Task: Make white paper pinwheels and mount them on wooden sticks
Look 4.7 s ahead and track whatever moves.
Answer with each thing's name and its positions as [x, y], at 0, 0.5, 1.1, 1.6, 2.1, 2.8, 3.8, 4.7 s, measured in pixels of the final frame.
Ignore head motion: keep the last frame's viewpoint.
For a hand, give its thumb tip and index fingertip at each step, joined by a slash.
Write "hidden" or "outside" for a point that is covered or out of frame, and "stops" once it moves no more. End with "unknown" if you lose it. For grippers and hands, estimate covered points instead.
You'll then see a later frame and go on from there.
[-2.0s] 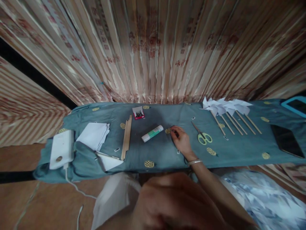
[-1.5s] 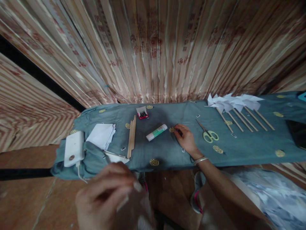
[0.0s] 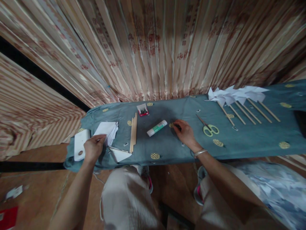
white square paper sheet: [104, 132] [102, 125] [187, 138] [188, 140] [185, 140] [179, 136] [175, 135] [175, 135]
left hand: [105, 137]/[105, 138] [93, 132]/[93, 131] [169, 132]/[166, 131] [174, 130]/[175, 127] [178, 132]/[179, 127] [171, 133]/[172, 129] [182, 157]/[182, 142] [181, 158]/[182, 141]
right hand: [174, 126]/[172, 125] [174, 126]/[172, 125] [189, 126]/[186, 122] [194, 141]/[188, 129] [188, 151]/[185, 151] [181, 138]/[179, 138] [180, 134]/[178, 136] [179, 132]/[178, 135]

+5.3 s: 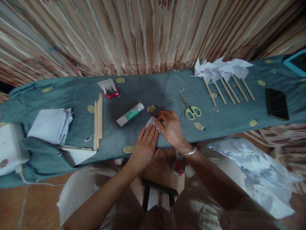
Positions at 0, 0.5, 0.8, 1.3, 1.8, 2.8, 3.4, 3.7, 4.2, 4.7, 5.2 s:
white square paper sheet: [152, 123] [155, 123] [155, 126] [154, 126] [149, 123] [161, 120] [162, 118] [160, 120] [164, 119] [163, 124] [161, 131]
left hand: [159, 147]/[160, 130] [158, 147]/[159, 130] [149, 149]/[152, 133] [141, 153]/[140, 139] [141, 150]/[139, 138] [154, 125]/[157, 114] [156, 120]/[160, 115] [156, 121]/[158, 122] [156, 129]/[162, 121] [157, 131]/[161, 130] [153, 139]/[160, 135]
right hand: [156, 119]/[156, 122] [160, 127]/[163, 115] [170, 126]/[171, 115] [176, 125]/[170, 117] [169, 118]/[164, 127] [167, 125]/[167, 126] [167, 123]/[166, 125] [166, 126]/[165, 128] [172, 119]/[170, 117] [172, 126]/[171, 111] [173, 138]/[164, 133]

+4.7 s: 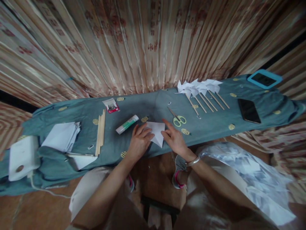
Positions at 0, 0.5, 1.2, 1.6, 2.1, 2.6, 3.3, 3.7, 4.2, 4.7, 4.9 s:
white square paper sheet: [156, 132] [154, 138] [150, 136] [152, 134] stops
left hand: [150, 138]/[154, 137] [148, 145]/[153, 141] [146, 141]/[147, 141] [150, 145]/[153, 135] [155, 153]/[154, 138] [155, 152]/[154, 136] [155, 152]/[154, 136] [155, 153]/[153, 137] [154, 152]/[152, 137] [153, 150]/[152, 136] [153, 150]/[152, 136]
right hand: [162, 132]/[161, 120] [164, 143]/[156, 138] [157, 136]/[155, 137] [156, 133]/[155, 135] [155, 132]/[155, 134] [155, 131]/[155, 134] [156, 131]/[155, 134] [155, 136]/[155, 128] stops

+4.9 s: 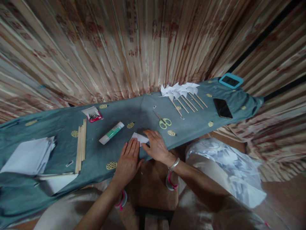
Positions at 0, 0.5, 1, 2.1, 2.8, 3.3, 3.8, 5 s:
white square paper sheet: [139, 138] [138, 139] [137, 142] [137, 142] [137, 142] [132, 131] [135, 128] [124, 120]
green-handled scissors: [162, 120] [162, 120] [162, 120] [162, 120] [162, 120] [162, 120] [161, 121] [150, 125]
left hand: [141, 157]/[139, 143] [139, 159]/[139, 144] [131, 163]/[131, 148] [135, 167]/[136, 151] [123, 158]/[121, 148] [123, 133]/[127, 133] [132, 129]/[130, 129] [120, 124]/[121, 127]
right hand: [143, 143]/[142, 132] [142, 143]/[143, 133] [150, 140]/[146, 132] [146, 142]/[146, 131] [143, 145]/[143, 137] [143, 134]/[141, 134] [160, 120]/[159, 117] [151, 129]/[149, 126]

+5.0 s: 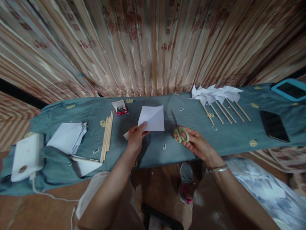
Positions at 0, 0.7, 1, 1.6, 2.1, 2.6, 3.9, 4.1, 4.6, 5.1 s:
green-handled scissors: [178, 129] [170, 142] stops
right hand: [181, 134]/[177, 130] [173, 147]/[163, 143] [170, 148]/[162, 145] [170, 149]/[163, 145] [170, 151]/[162, 145] [168, 152]/[163, 145] stops

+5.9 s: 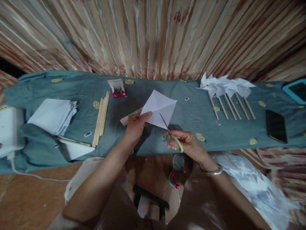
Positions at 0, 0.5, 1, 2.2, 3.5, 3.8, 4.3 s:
white square paper sheet: [159, 109] [154, 108] [167, 132] [142, 102] [145, 103] stops
green-handled scissors: [171, 134] [188, 131] [188, 123] [165, 126] [160, 135] stops
left hand: [154, 113]/[153, 114] [150, 110]/[148, 110] [165, 129]/[162, 128] [149, 108]/[144, 104] [150, 109]/[146, 108] stops
right hand: [167, 143]/[163, 137] [187, 140]/[178, 133] [178, 134]/[180, 124] [160, 133]/[157, 129] [156, 146]/[155, 141] stops

